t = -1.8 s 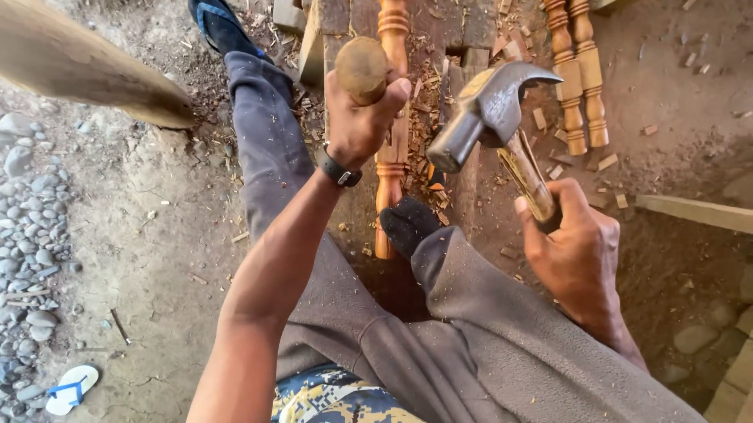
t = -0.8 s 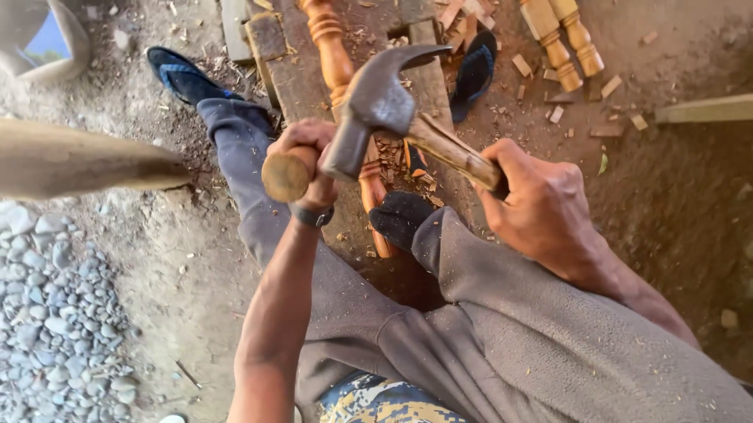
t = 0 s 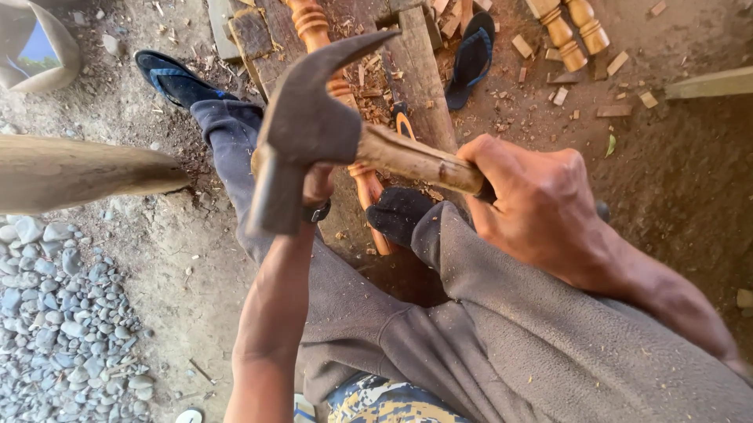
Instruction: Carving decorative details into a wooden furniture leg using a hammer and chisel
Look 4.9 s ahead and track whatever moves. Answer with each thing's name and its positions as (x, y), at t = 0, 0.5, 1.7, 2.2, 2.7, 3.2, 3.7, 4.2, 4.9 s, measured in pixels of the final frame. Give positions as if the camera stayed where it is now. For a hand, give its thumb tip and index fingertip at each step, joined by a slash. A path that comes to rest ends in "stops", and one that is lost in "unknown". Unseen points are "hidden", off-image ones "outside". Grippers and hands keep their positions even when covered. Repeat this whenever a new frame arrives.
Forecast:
claw hammer with wooden handle: (371, 146) (365, 193) (405, 163) (437, 108) (423, 115) (420, 127) (418, 135) (414, 116) (451, 110)
wide chisel with wooden handle: (288, 167) hidden (354, 189) (298, 86) (298, 134) (308, 150) (315, 150) (338, 168) (315, 218)
left hand: (301, 123)/(300, 133) (310, 120)/(314, 125) (362, 145)/(358, 123) (328, 68)/(327, 68) (333, 117)/(323, 110) (344, 147)/(333, 120) (358, 129)/(343, 114) (357, 128)/(350, 138) (365, 201)/(334, 143)
right hand: (463, 169)/(469, 166) (445, 154)/(479, 156) (476, 169)/(476, 164) (482, 162)/(489, 163) (479, 162)/(487, 161) (478, 160)/(485, 163) (492, 136)/(503, 155) (476, 159)/(477, 149) (488, 161)/(494, 158)

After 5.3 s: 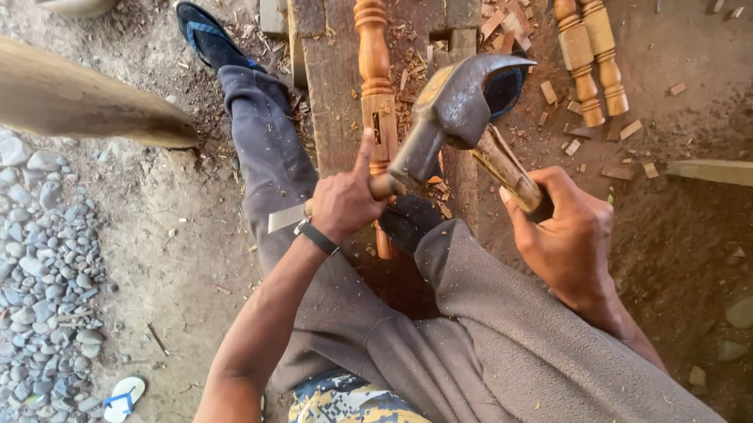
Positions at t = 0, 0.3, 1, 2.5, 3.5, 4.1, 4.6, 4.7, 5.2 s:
claw hammer with wooden handle: (486, 141) (485, 139) (512, 135) (501, 110) (485, 121) (492, 133) stops
wide chisel with wooden handle: (335, 202) (339, 194) (376, 78) (394, 94) (434, 153) (401, 108) (412, 116) (410, 109) (408, 106)
left hand: (380, 192)/(369, 133) (391, 194)/(387, 146) (402, 53)/(415, 52) (431, 116)/(432, 92) (451, 171)/(451, 155) (441, 130)/(449, 97) (454, 134)/(451, 119) (454, 131)/(450, 116) (455, 124)/(464, 92)
right hand: (514, 192)/(522, 191) (511, 193)/(522, 188) (512, 179)/(531, 189) (523, 159)/(536, 169) (503, 177)/(518, 174) (514, 176)/(529, 181) (510, 179)/(527, 185) stops

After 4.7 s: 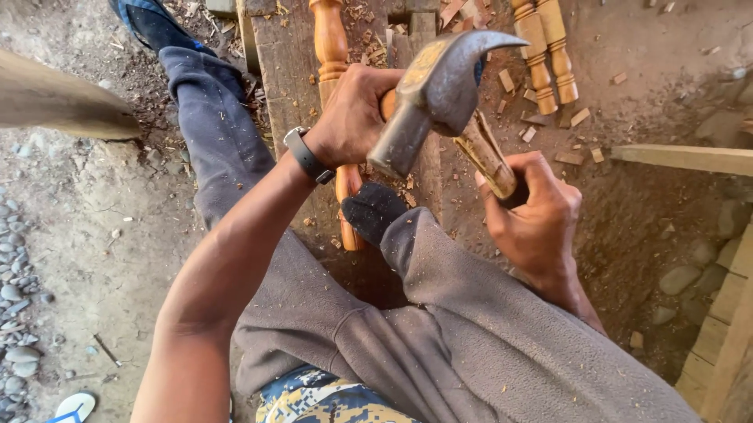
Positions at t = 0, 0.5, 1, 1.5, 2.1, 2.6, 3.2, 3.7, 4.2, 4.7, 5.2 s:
claw hammer with wooden handle: (468, 132) (472, 132) (473, 131) (509, 130) (459, 121) (465, 136) (478, 129) (494, 112) (448, 126) (495, 129) (495, 132)
wide chisel with wooden handle: (384, 106) (378, 103) (365, 111) (371, 121) (366, 127) (376, 79) (383, 91) (382, 104) (363, 116) (344, 169) (326, 200)
left hand: (431, 129)/(426, 112) (431, 121)/(439, 87) (411, 119)/(421, 103) (415, 138)/(412, 121) (419, 146)/(407, 129) (416, 81)/(404, 76) (425, 102)/(431, 79) (418, 134)/(414, 112) (407, 134)/(394, 124) (391, 193)/(381, 175) (332, 243)/(349, 237)
right hand: (486, 177)/(503, 181) (485, 177)/(501, 184) (481, 179)/(499, 189) (512, 170)/(518, 155) (504, 166)/(513, 167) (490, 184)/(504, 188) (492, 182)/(508, 184) (510, 161)/(519, 163) (500, 167)/(508, 168) (491, 188)/(510, 186) (494, 189)/(511, 191)

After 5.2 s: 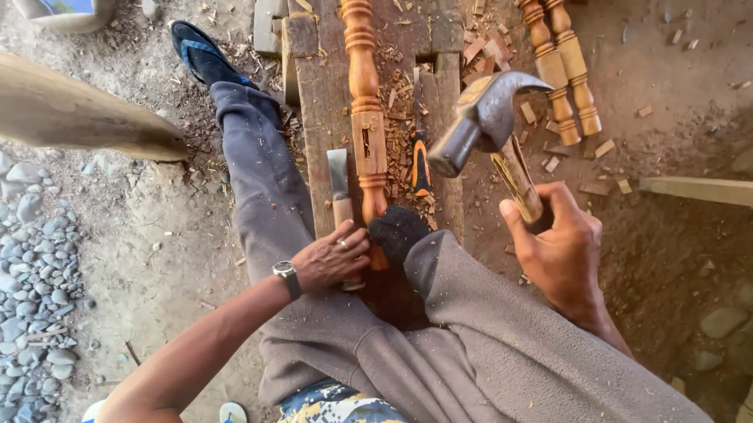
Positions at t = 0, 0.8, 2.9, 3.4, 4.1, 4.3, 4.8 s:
claw hammer with wooden handle: (504, 150) (540, 146) (457, 130) (481, 130) (481, 143) (488, 139) (460, 145)
narrow chisel with orange and black handle: (419, 143) (418, 116) (281, 174) (329, 84) (379, 234) (363, 261) (360, 324)
left hand: (347, 259)/(364, 254) (426, 151)/(450, 148) (425, 140)/(410, 141) (414, 56)/(403, 63) (399, 244)/(403, 232) (412, 230)/(407, 221) (455, 211)/(444, 202)
right hand: (504, 204)/(520, 206) (508, 198)/(530, 206) (531, 173)/(558, 183) (468, 203)/(487, 201) (484, 212)/(497, 211) (480, 220)/(503, 219) (463, 211)/(485, 203)

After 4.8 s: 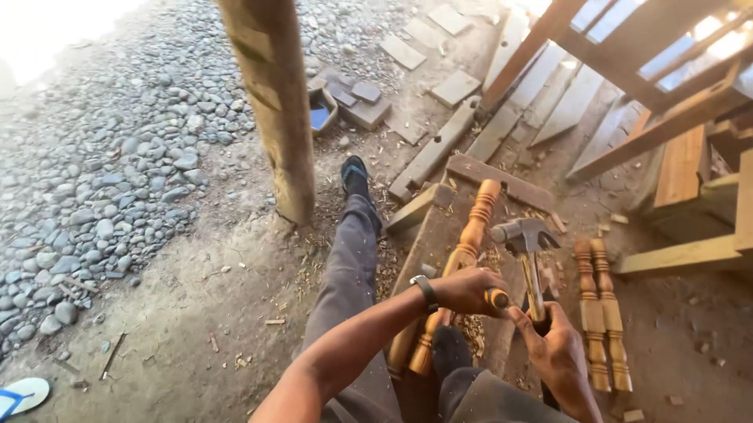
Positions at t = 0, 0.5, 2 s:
claw hammer with wooden handle: (529, 268) (539, 256) (548, 222)
wide chisel with wooden handle: (408, 327) (408, 327) (460, 253)
narrow chisel with orange and black handle: (476, 294) (497, 278) (512, 254)
left hand: (504, 314)/(496, 306) (510, 293)/(526, 276) (432, 271)/(423, 237)
right hand: (514, 314)/(527, 322) (519, 295)/(527, 283) (531, 259)/(524, 241)

